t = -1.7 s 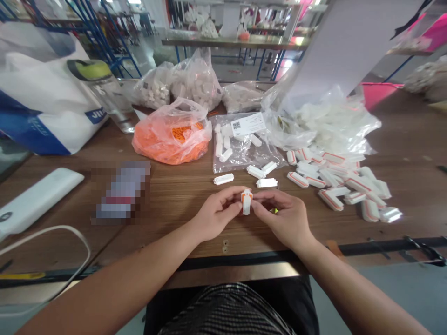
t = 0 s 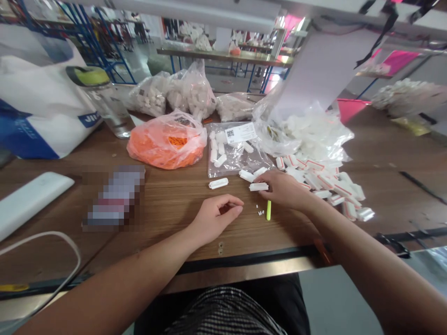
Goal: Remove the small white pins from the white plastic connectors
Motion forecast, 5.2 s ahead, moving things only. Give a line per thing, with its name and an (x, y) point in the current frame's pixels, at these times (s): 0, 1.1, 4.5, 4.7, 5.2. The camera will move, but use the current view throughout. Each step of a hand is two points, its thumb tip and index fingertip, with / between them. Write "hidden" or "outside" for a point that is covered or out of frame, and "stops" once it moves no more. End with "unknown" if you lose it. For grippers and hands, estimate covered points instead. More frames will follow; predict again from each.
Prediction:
white plastic connector: (258, 187) (224, 215) (224, 213) stops
left hand: (243, 209)/(244, 207) (223, 219)/(225, 215) (222, 217)/(226, 212) stops
right hand: (262, 190)/(253, 185) (274, 129)/(273, 125) unknown

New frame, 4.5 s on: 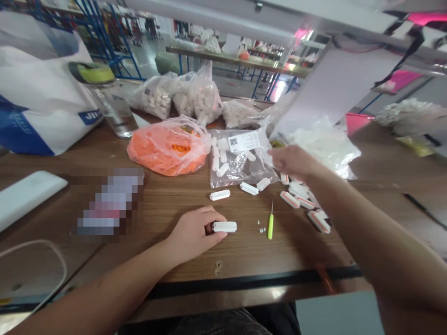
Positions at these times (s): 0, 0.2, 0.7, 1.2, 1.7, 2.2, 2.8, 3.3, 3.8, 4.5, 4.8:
white plastic connector: (224, 227) (225, 226) (225, 226) (226, 226) (226, 228) (229, 235) (227, 223) (234, 231) (229, 235) stops
green-handled awl: (270, 224) (270, 224) (281, 230) (291, 236) (287, 235) stops
left hand: (223, 233)/(227, 227) (224, 232)/(227, 226) (224, 232)/(227, 225) (225, 233)/(228, 226) (225, 235)/(229, 228) (226, 244)/(229, 229) (223, 232)/(225, 225) (224, 235)/(228, 236) (229, 240)/(229, 234) stops

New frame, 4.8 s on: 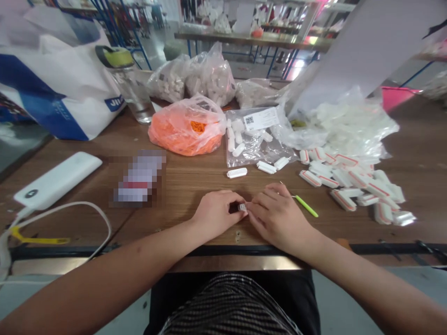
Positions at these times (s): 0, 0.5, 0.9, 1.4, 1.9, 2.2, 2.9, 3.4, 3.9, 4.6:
right hand: (248, 209)/(246, 211) (291, 190)/(288, 195) (288, 189)/(290, 196) (292, 191)/(288, 195) (291, 191)/(289, 197) (290, 191)/(289, 196) (289, 193)/(290, 200) (249, 201)/(251, 208) (245, 203)/(247, 209) (298, 191)/(299, 199)

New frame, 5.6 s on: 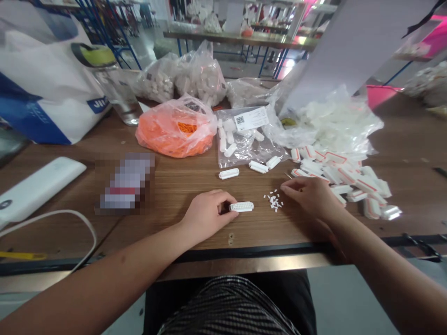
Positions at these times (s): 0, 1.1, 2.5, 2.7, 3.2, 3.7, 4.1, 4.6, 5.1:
right hand: (284, 187)/(282, 192) (241, 209)/(238, 213) (239, 206)/(241, 210) (236, 210)/(241, 216) (276, 189)/(277, 196) (277, 185)/(279, 191) (272, 189)/(274, 194) (240, 206)/(243, 211) (240, 207)/(241, 212)

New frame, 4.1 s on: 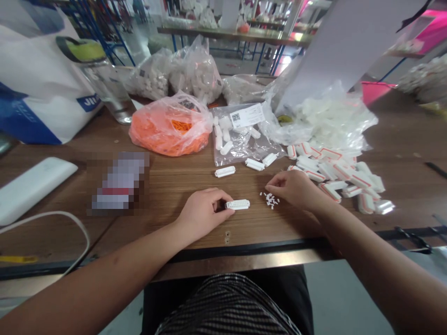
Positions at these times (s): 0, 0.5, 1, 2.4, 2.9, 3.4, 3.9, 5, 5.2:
right hand: (269, 187)/(271, 192) (237, 204)/(240, 209) (237, 205)/(238, 210) (240, 206)/(237, 207) (275, 191)/(276, 197) (266, 187)/(266, 191) (238, 201)/(240, 206) (274, 189)/(273, 194) (277, 186)/(275, 192)

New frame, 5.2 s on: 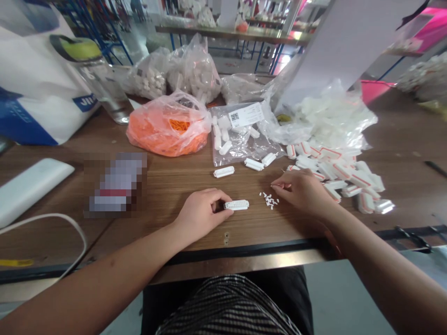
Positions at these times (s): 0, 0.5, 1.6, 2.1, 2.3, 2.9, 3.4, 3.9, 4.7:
right hand: (276, 186)/(274, 192) (281, 178)/(278, 184) (278, 179)/(276, 182) (258, 189)/(259, 194) (241, 203)/(241, 207) (239, 209)/(238, 211) (278, 186)/(278, 190) (262, 189)/(262, 195) (239, 202)/(239, 207)

